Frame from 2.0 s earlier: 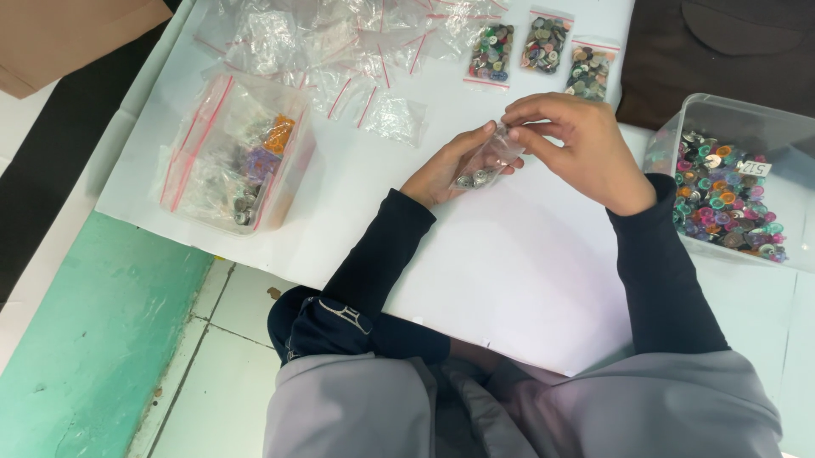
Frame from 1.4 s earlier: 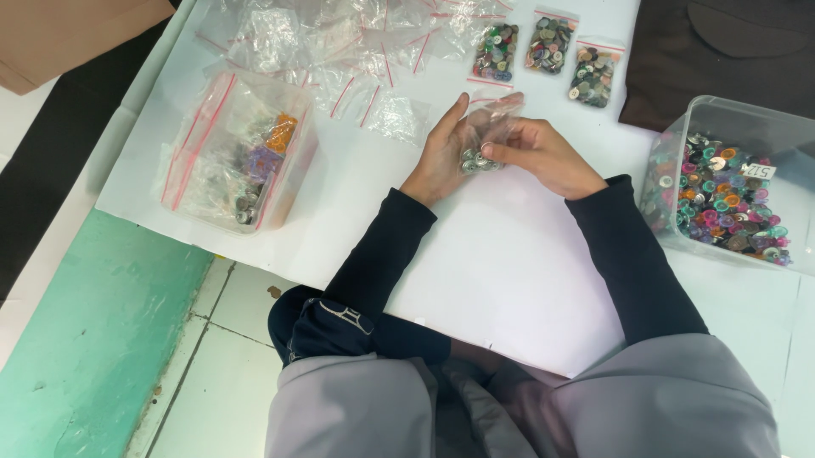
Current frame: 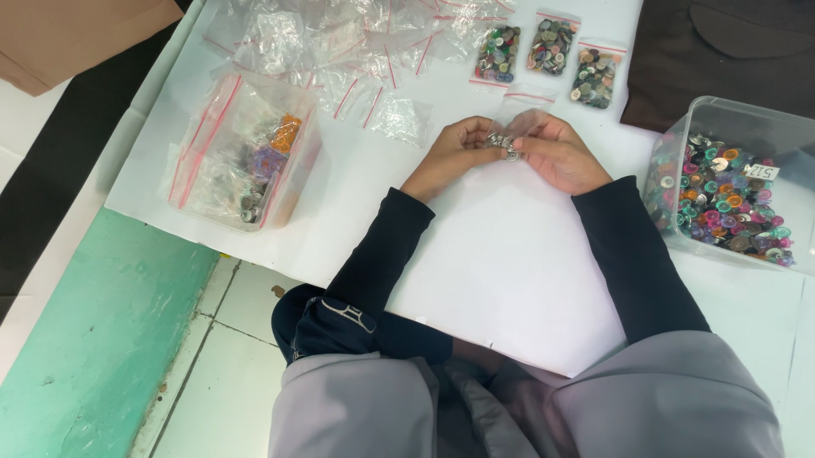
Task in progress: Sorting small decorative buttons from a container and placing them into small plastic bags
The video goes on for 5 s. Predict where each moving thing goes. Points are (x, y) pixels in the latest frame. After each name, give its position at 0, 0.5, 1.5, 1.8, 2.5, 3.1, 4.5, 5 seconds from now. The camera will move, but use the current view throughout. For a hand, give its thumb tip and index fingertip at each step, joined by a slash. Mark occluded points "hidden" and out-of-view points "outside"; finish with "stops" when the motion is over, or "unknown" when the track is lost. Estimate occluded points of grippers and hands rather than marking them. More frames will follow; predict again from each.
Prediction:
small zip bag of silver buttons: (511, 131) (506, 117) (507, 126) (508, 133) (494, 158) (494, 158) (494, 162) (488, 155)
left hand: (509, 151)/(506, 132) (506, 143)/(503, 123) (498, 126)/(499, 127) (504, 132)/(505, 131) (495, 129)/(494, 133) (495, 128)/(495, 133) (497, 125)/(496, 129) (487, 115)/(488, 125)
right hand: (512, 143)/(510, 129) (514, 134)/(510, 124) (519, 130)/(513, 119) (514, 134)/(510, 124) (516, 124)/(522, 126) (516, 122)/(524, 132) (511, 130)/(509, 129) (519, 122)/(525, 132)

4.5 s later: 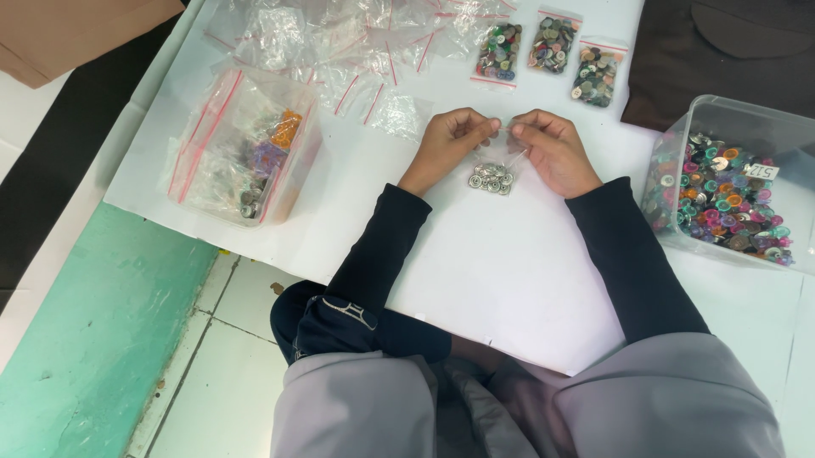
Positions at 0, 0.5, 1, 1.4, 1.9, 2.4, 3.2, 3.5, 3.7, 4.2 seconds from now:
small zip bag of silver buttons: (494, 162) (488, 153) (478, 160) (418, 163) (212, 125) (265, 119) (272, 114) stops
left hand: (498, 124)/(497, 129) (488, 114)/(489, 124) (477, 143)/(465, 121) (414, 195)/(404, 190) (153, 163)/(148, 144) (222, 123)/(224, 137) (223, 100)/(206, 123) (214, 108)/(196, 113) (181, 85)/(168, 88) (382, 184)/(375, 176)
right hand: (512, 129)/(510, 128) (519, 121)/(526, 131) (478, 173)/(481, 159) (420, 183)/(418, 151) (194, 127)/(180, 75) (259, 114)/(236, 85) (267, 128)/(301, 149) (256, 125)/(307, 151) (234, 116)/(256, 121) (388, 156)/(382, 154)

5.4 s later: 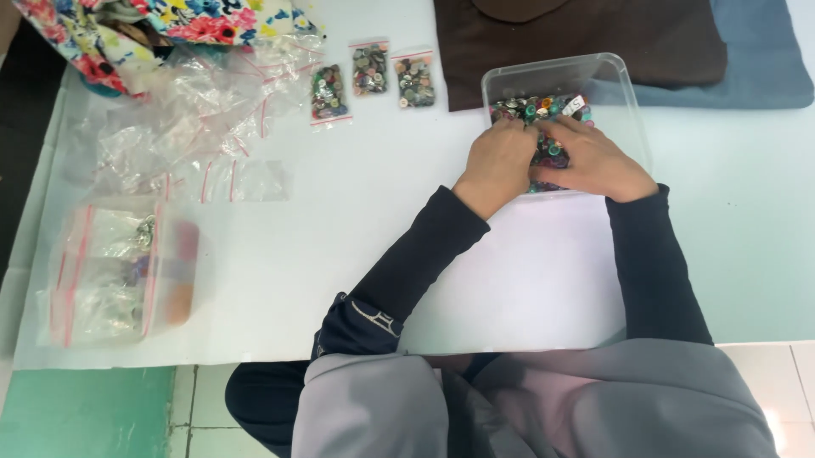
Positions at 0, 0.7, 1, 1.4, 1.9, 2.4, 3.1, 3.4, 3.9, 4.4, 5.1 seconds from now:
pink button: hidden hidden hidden hidden hidden hidden hidden hidden hidden (568, 118) (418, 237)
left hand: (531, 166)/(527, 143) (512, 152)/(521, 141) (521, 145)/(528, 131) (532, 115)/(550, 97) (546, 141)/(552, 95) (528, 184)/(541, 122) (535, 95)/(552, 51) (532, 135)/(560, 76) (509, 136)/(523, 111) (539, 112)/(555, 89) (403, 149)/(404, 131)
right hand: (521, 175)/(534, 126) (534, 178)/(537, 139) (544, 158)/(549, 126) (557, 127)/(558, 103) (529, 175)/(536, 98) (525, 182)/(541, 136) (553, 123)/(554, 99) (547, 140)/(549, 136) (554, 140)/(539, 124) (571, 125)/(566, 114) (415, 236)/(408, 230)

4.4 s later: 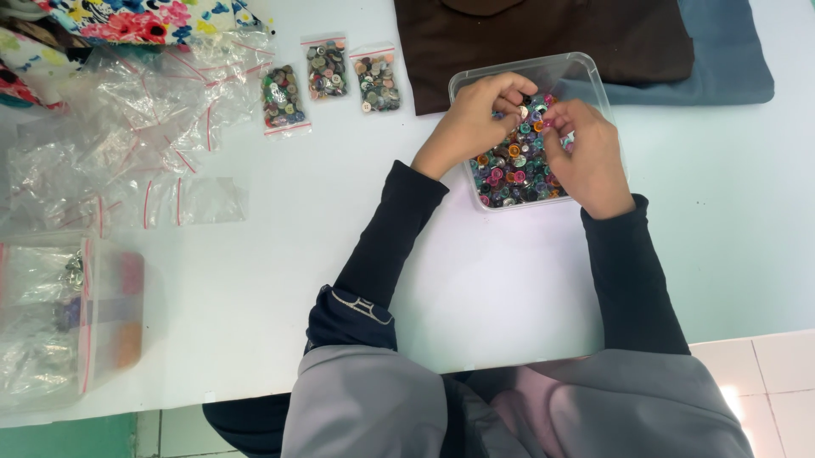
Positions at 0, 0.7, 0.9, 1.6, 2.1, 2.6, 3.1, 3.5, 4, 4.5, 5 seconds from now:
pink button: hidden (375, 152) (378, 157) (392, 174) (388, 167) stops
pink button: (548, 122) (394, 254) (399, 195) (433, 159) (425, 162) (422, 162) stops
left hand: (518, 117)/(534, 94) (374, 159)/(374, 139) (364, 179)/(366, 165) (393, 180)/(396, 168) (387, 173)/(393, 160) (391, 176)/(391, 164) (391, 176)/(390, 158) (444, 172)/(435, 151) (525, 165)/(529, 134) (514, 149)/(520, 136) (529, 118)/(542, 100)
right hand: (551, 131)/(546, 120) (391, 257)/(383, 252) (399, 203)/(390, 195) (434, 166)/(428, 157) (428, 171)/(416, 162) (424, 173)/(413, 160) (419, 174)/(413, 154) (510, 156)/(485, 148) (521, 205)/(526, 131) (538, 174)/(529, 130) (572, 105)/(571, 92)

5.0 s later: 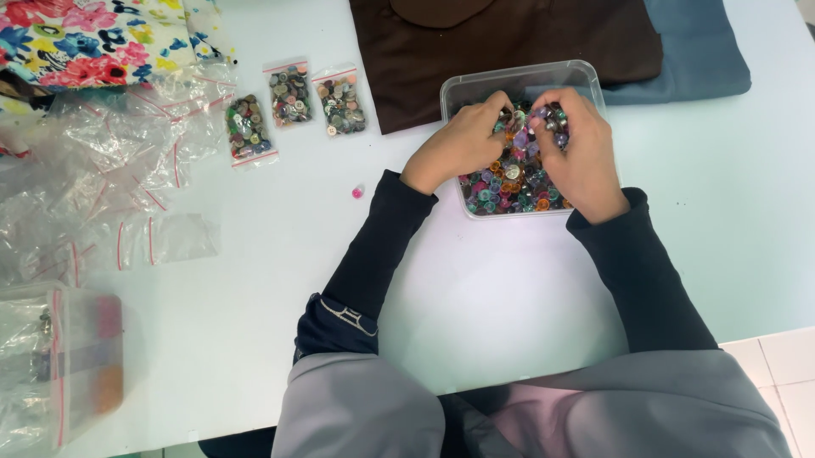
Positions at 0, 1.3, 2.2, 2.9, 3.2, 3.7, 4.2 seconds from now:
pink button: hidden hidden (540, 140) (375, 240) (350, 191) (339, 192) (341, 191)
left hand: (498, 131)/(511, 111) (479, 149)/(484, 147) (500, 122)/(510, 106) (314, 220)/(310, 210) (314, 212)/(315, 200) stops
right hand: (538, 117)/(535, 104) (505, 185)/(503, 166) (537, 140)/(544, 139) (368, 248)/(363, 239) (343, 199)/(332, 194) (329, 200)/(328, 195) (335, 196)/(328, 191)

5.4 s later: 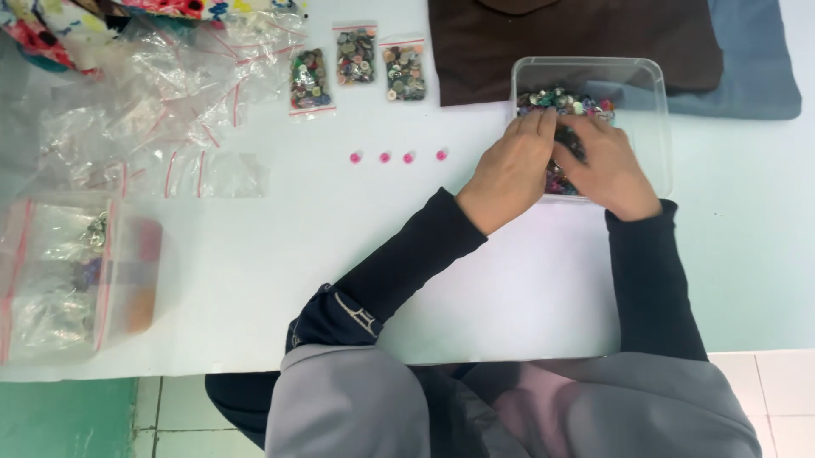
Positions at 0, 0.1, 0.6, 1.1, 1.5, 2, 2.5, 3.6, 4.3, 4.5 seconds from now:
pink button: hidden hidden hidden hidden hidden hidden hidden hidden (557, 107) (495, 126)
pink button: hidden hidden hidden hidden hidden hidden hidden (559, 150) (618, 97) (594, 135)
left hand: (539, 156)/(552, 113) (544, 148)/(551, 106) (539, 146)/(543, 123) (540, 145)/(545, 126) (567, 155)/(560, 118) (570, 136)/(601, 99) (581, 111)/(587, 102) (535, 136)/(546, 137) (564, 113)/(565, 99) (504, 131)/(503, 118)
right hand: (553, 145)/(556, 118) (554, 174)/(558, 127) (537, 172)/(539, 135) (568, 135)/(563, 111) (583, 107)/(582, 88) (604, 98)/(608, 81) (605, 101)/(600, 82) (560, 160)/(555, 146) (623, 103)/(608, 92) (589, 132)/(578, 137)

